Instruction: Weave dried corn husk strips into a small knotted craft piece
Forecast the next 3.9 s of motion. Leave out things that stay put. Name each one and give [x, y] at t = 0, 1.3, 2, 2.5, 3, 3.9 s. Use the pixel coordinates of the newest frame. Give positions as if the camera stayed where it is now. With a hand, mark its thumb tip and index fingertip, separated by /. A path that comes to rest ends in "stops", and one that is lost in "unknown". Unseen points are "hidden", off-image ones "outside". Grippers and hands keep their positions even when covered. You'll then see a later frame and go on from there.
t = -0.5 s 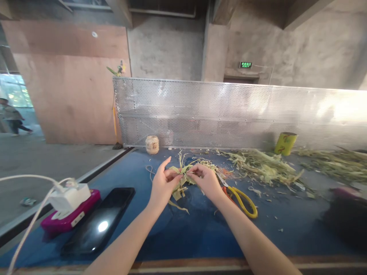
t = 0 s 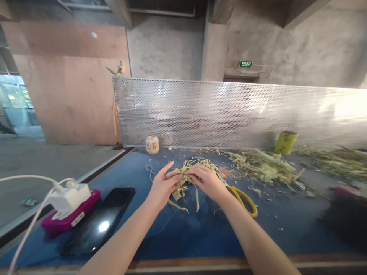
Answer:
left hand: [183, 174]/[173, 162] [184, 177]/[176, 158] [185, 173]/[177, 160] [187, 177]/[177, 162] [188, 182]/[181, 162] [189, 175]/[183, 164]
right hand: [192, 176]/[185, 176] [186, 177]/[188, 186] [188, 179]/[190, 180] [188, 179]/[183, 179] [188, 178]/[185, 177] [192, 173]/[191, 166]

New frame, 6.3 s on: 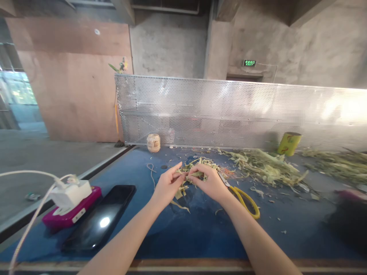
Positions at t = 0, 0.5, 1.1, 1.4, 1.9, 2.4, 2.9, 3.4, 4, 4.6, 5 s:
left hand: [187, 174]/[182, 162] [188, 174]/[182, 161] [189, 179]/[183, 161] [188, 178]/[181, 161] [188, 176]/[178, 157] [185, 174]/[169, 152] [185, 173]/[172, 153] [184, 173]/[173, 153] [186, 174]/[173, 153] [186, 173]/[172, 151] [185, 173]/[157, 150]
right hand: [190, 177]/[189, 178] [192, 176]/[191, 176] [192, 174]/[191, 175] [192, 175]/[190, 176] [191, 174]/[191, 174] [190, 173]/[188, 165] [190, 173]/[190, 172] [189, 174]/[190, 172] [190, 173]/[190, 172] [192, 173]/[194, 166] [191, 173]/[186, 171]

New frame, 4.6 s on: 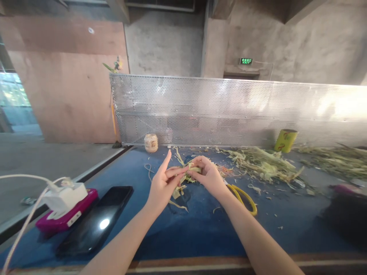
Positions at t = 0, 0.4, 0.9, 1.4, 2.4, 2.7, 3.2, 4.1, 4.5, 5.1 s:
left hand: [183, 172]/[168, 151] [181, 172]/[153, 150] [183, 172]/[158, 150] [183, 174]/[161, 150] [182, 173]/[159, 149] [183, 173]/[155, 149] [181, 172]/[155, 148] [182, 174]/[153, 149] [181, 172]/[151, 149] [181, 171]/[160, 150]
right hand: [189, 172]/[191, 165] [188, 173]/[183, 170] [189, 173]/[187, 173] [188, 176]/[187, 168] [189, 170]/[192, 169] [189, 172]/[189, 174] [188, 173]/[189, 174] [189, 171]/[191, 173] [189, 171]/[191, 174] [185, 178]/[188, 158]

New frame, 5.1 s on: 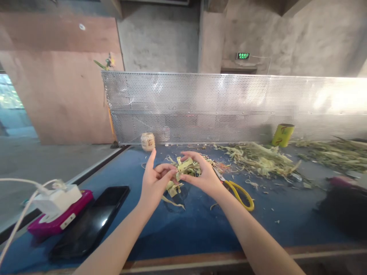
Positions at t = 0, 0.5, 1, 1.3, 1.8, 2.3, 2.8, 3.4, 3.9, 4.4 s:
left hand: [176, 170]/[154, 149] [180, 171]/[159, 152] [178, 169]/[157, 152] [174, 166]/[156, 151] [180, 174]/[167, 151] [178, 173]/[174, 157] [178, 170]/[164, 152] [182, 177]/[165, 152] [183, 178]/[170, 154] [184, 180]/[159, 151]
right hand: [180, 177]/[183, 156] [183, 173]/[183, 169] [188, 168]/[187, 167] [196, 159]/[196, 160] [184, 173]/[183, 170] [191, 165]/[190, 164] [184, 177]/[180, 165] [191, 170]/[185, 164] [188, 172]/[184, 166] [187, 174]/[183, 173]

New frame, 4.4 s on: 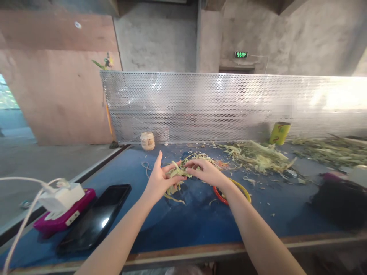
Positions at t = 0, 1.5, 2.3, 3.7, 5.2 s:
left hand: [184, 176]/[160, 150] [183, 173]/[168, 154] [180, 168]/[163, 151] [180, 168]/[161, 159] [183, 169]/[166, 152]
right hand: [187, 171]/[184, 170] [183, 168]/[182, 167] [182, 174]/[184, 173] [184, 164]/[184, 167] [182, 167]/[180, 168]

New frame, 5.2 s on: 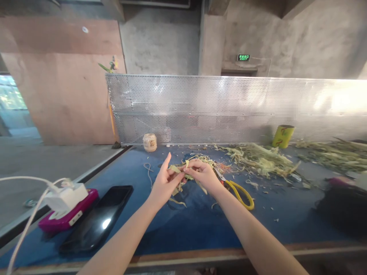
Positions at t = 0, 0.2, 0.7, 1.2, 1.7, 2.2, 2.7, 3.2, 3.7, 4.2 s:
left hand: [185, 172]/[168, 154] [185, 173]/[172, 154] [185, 173]/[170, 153] [179, 169]/[162, 153] [178, 167]/[160, 153] [180, 168]/[161, 151] [181, 169]/[158, 155] [186, 178]/[165, 158] [187, 179]/[165, 157] [186, 174]/[169, 154]
right hand: [184, 169]/[182, 169] [185, 170]/[185, 172] [186, 167]/[183, 165] [187, 179]/[187, 184] [182, 175]/[181, 170] [181, 173]/[179, 178] [181, 174]/[182, 178] [182, 174]/[185, 175] [186, 170]/[184, 171] [184, 171]/[184, 175]

